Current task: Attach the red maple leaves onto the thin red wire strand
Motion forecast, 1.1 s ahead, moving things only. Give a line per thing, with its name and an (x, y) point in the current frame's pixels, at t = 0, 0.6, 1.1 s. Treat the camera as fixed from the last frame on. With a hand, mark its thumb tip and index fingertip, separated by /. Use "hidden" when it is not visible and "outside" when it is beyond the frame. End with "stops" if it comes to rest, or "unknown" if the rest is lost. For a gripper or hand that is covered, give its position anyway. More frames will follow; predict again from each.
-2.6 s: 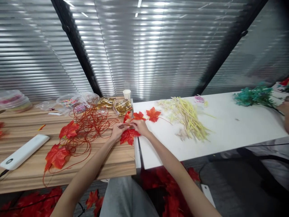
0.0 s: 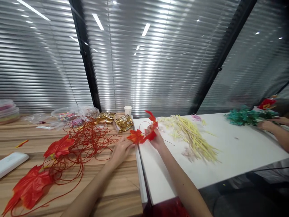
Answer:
red maple leaf garland on red wire: (150, 128) (157, 125) (161, 123)
left hand: (134, 145)/(136, 145) (128, 141)/(129, 138) (117, 137)/(117, 133)
right hand: (151, 127)/(151, 128) (162, 122)/(161, 125) (167, 121)/(167, 124)

